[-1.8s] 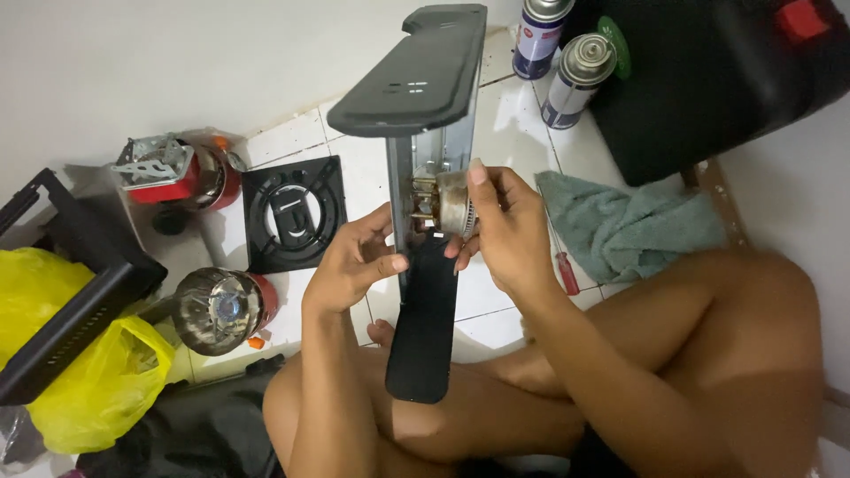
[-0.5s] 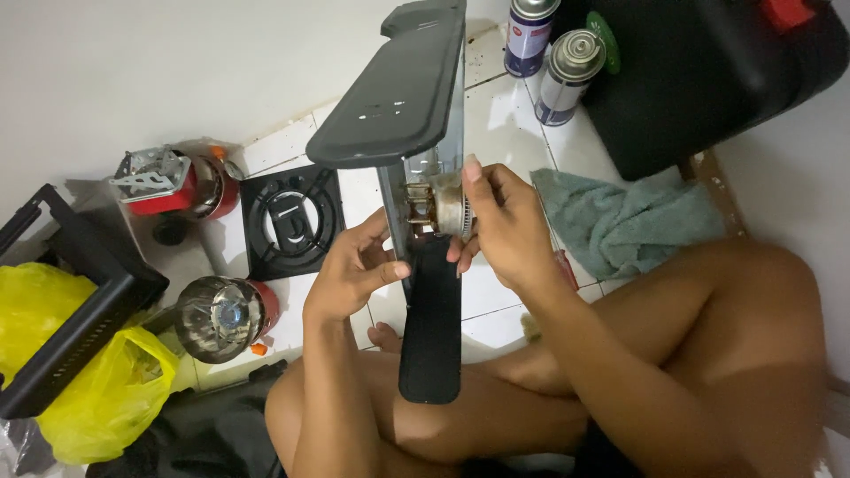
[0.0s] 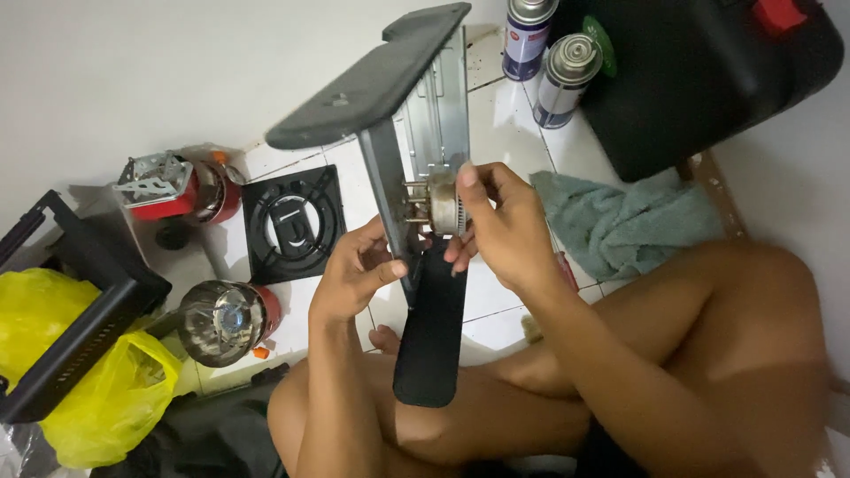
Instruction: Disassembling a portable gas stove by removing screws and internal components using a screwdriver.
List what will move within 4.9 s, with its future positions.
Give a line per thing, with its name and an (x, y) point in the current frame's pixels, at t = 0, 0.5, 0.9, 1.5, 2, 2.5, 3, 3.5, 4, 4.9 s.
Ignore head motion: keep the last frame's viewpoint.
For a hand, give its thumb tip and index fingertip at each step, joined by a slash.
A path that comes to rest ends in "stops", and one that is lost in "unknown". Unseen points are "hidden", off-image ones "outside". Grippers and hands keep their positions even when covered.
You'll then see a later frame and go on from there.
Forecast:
metal stove chassis with black side panels: (414, 186) (404, 187) (400, 192) (397, 191) (398, 192) (400, 191) (403, 193) (391, 188) (385, 178) (379, 180)
round metal burner head with tube: (444, 203) (432, 199) (425, 202) (420, 203) (422, 204) (425, 200) (429, 202) (411, 199) (405, 193) (405, 187)
left hand: (406, 266)/(410, 222) (401, 249)/(405, 207) (388, 251)/(398, 217) (386, 252)/(394, 217) (391, 248)/(402, 213) (393, 248)/(403, 214) (394, 252)/(404, 213) (376, 243)/(394, 212) (376, 242)/(389, 204) (378, 242)/(389, 203)
right hand: (473, 165)/(458, 187) (441, 176)/(442, 194) (429, 173)/(434, 186) (418, 178)/(436, 186) (420, 175)/(436, 186) (421, 170)/(440, 184) (425, 169)/(439, 185) (403, 173)/(431, 174) (398, 165)/(425, 166) (396, 155)/(425, 163)

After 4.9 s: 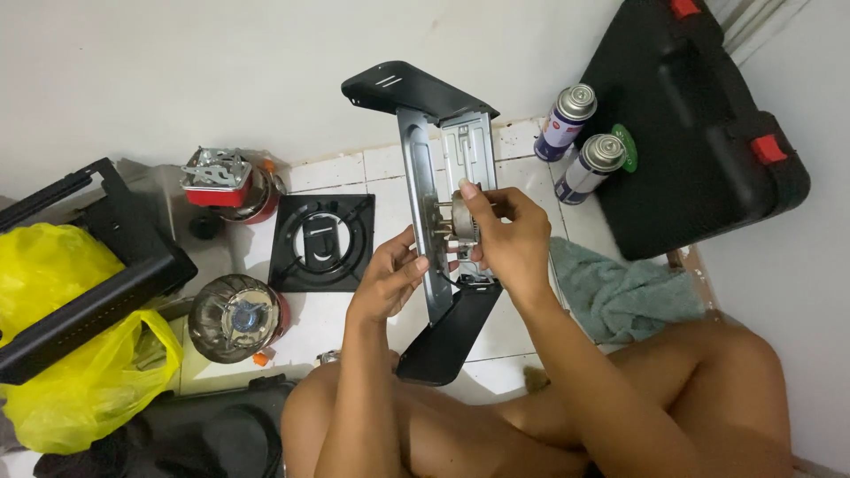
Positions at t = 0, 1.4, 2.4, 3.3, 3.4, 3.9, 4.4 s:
metal stove chassis with black side panels: (442, 207) (440, 204) (440, 202) (445, 204) (445, 207) (445, 221) (447, 228)
round metal burner head with tube: (464, 216) (464, 214) (463, 212) (485, 197) (488, 190) (498, 188) (463, 193)
left hand: (431, 257)/(440, 229) (429, 258)/(439, 228) (424, 259)/(437, 229) (426, 256)/(443, 231) (426, 254)/(443, 230) (423, 234)/(439, 232) (411, 226)/(437, 239)
right hand: (469, 187)/(479, 202) (466, 189)/(479, 205) (459, 191)/(478, 203) (499, 163)/(491, 196) (499, 153)/(497, 191) (496, 149)/(505, 180) (461, 153)/(477, 193)

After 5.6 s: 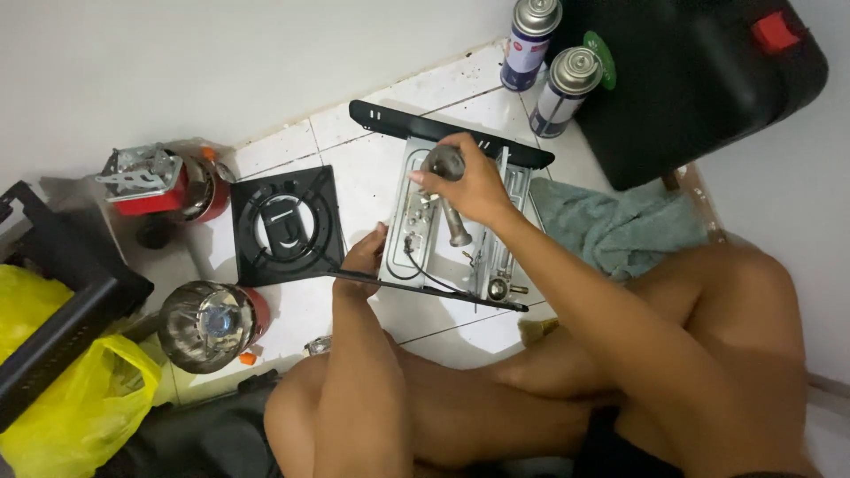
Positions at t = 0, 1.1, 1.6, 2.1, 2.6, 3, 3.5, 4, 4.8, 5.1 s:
metal stove chassis with black side panels: (452, 215) (461, 219) (454, 214) (452, 208) (454, 208) (454, 209) (460, 211) (461, 211) (465, 203) (465, 203)
round metal burner head with tube: (445, 165) (419, 187) (393, 202) (403, 198) (406, 197) (405, 203) (407, 206) (404, 207) (415, 197) (415, 200)
left hand: (376, 225)/(393, 230) (437, 233)/(435, 230) (423, 225)/(416, 225) (431, 227)/(432, 229) (432, 222)/(431, 233) (435, 222)/(433, 233) (437, 226)/(435, 237) (435, 233)/(437, 239) (449, 224)/(445, 231) (451, 221)/(446, 234)
right hand: (413, 181)/(440, 147) (395, 189)/(423, 179) (451, 261)/(458, 252) (458, 248)/(455, 247) (461, 246)/(459, 248) (460, 248)/(459, 249) (461, 249)/(462, 250) (465, 248)/(467, 249) stops

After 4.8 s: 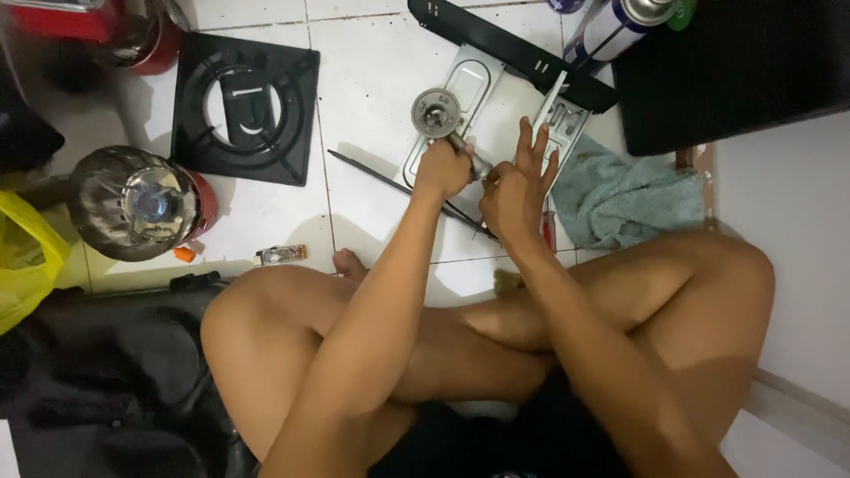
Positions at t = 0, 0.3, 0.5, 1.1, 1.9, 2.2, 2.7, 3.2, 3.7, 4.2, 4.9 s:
metal stove chassis with black side panels: (493, 133) (493, 133) (493, 134) (489, 141) (494, 139) (491, 139) (498, 144) (498, 144) (504, 132) (512, 126) (515, 134)
round metal burner head with tube: (436, 113) (435, 116) (433, 117) (425, 119) (426, 123) (432, 126) (452, 125) (450, 123) (466, 111) (472, 100) (496, 109)
left hand: (470, 153)/(460, 161) (473, 151)/(459, 164) (477, 150)/(466, 168) (463, 154)/(457, 159) (465, 150)/(462, 166) (472, 156)/(463, 168) (497, 164)/(480, 170) (432, 164)/(440, 163) (468, 165)/(420, 134) (466, 164)/(429, 136) (446, 149)/(442, 154)
right hand: (493, 178)/(489, 187) (492, 180)/(490, 188) (486, 188)/(490, 181) (498, 185)/(505, 197) (507, 174)/(508, 204) (508, 174)/(506, 201) (515, 142)/(532, 136) (475, 158)/(477, 161) (489, 148)/(491, 146) (491, 137)/(496, 140) (513, 150)/(515, 147)

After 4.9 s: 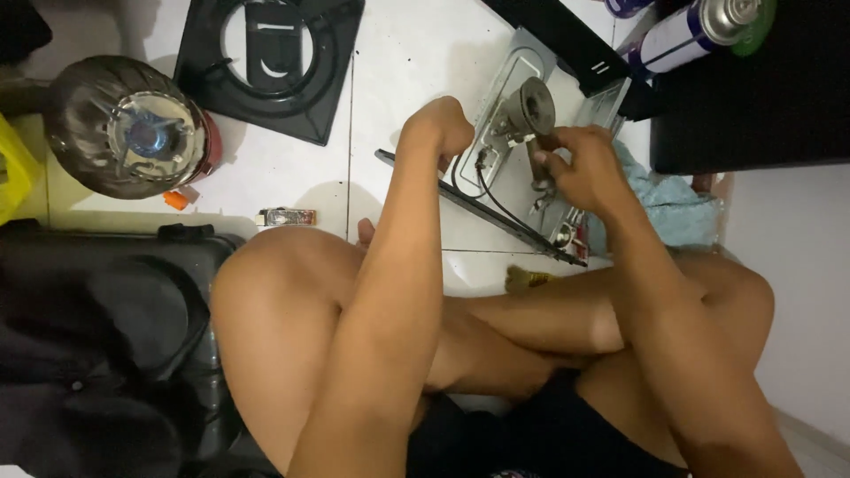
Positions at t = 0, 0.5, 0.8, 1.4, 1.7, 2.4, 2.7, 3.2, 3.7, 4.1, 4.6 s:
metal stove chassis with black side panels: (534, 135) (538, 128) (539, 127) (541, 126) (539, 126) (535, 127) (528, 126) (523, 124) (487, 113) (479, 123) (484, 120)
round metal burner head with tube: (531, 108) (537, 101) (533, 104) (529, 108) (531, 104) (525, 108) (519, 102) (501, 101) (466, 91) (451, 100) (457, 96)
left hand: (464, 141)/(456, 145) (458, 131)/(464, 132) (465, 129)/(467, 130) (463, 130)/(465, 131) (469, 126)/(464, 129) (477, 123)/(464, 129) (484, 72)/(467, 104) (518, 111)/(462, 114) (490, 100)/(434, 111) (471, 109)/(422, 116) (465, 106)/(419, 113)
right hand: (543, 153)/(543, 150) (541, 156)/(541, 147) (539, 158)/(541, 149) (540, 162)/(537, 148) (537, 159)/(540, 144) (526, 151)/(526, 148) (524, 146)/(526, 139) (525, 152)/(523, 128) (535, 177)/(546, 162) (531, 145)/(547, 130) (467, 136)/(471, 95)

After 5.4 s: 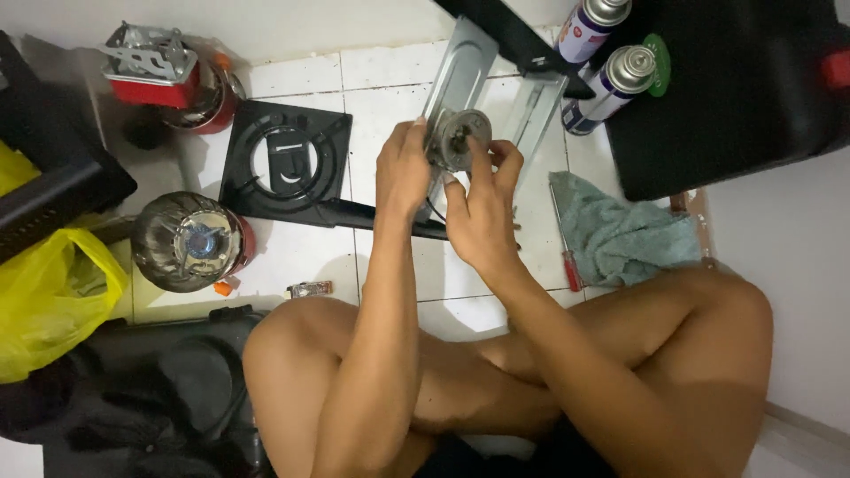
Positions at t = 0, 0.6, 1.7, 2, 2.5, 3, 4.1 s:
metal stove chassis with black side panels: (481, 133) (455, 115) (451, 154) (448, 156) (444, 160) (443, 160) (450, 164)
round metal burner head with tube: (462, 138) (468, 155) hidden hidden hidden hidden hidden
left hand: (421, 120)/(424, 129) (435, 149)/(452, 133) (425, 208)/(423, 187) (427, 196)/(432, 188) (433, 196)/(436, 190) (433, 196)/(436, 190) (438, 199)/(444, 193)
right hand: (453, 180)/(467, 137) (472, 181)/(466, 152) (456, 198)/(472, 202) (457, 196)/(472, 201) (455, 195)/(469, 204) (461, 201)/(474, 199) (456, 203)/(474, 201)

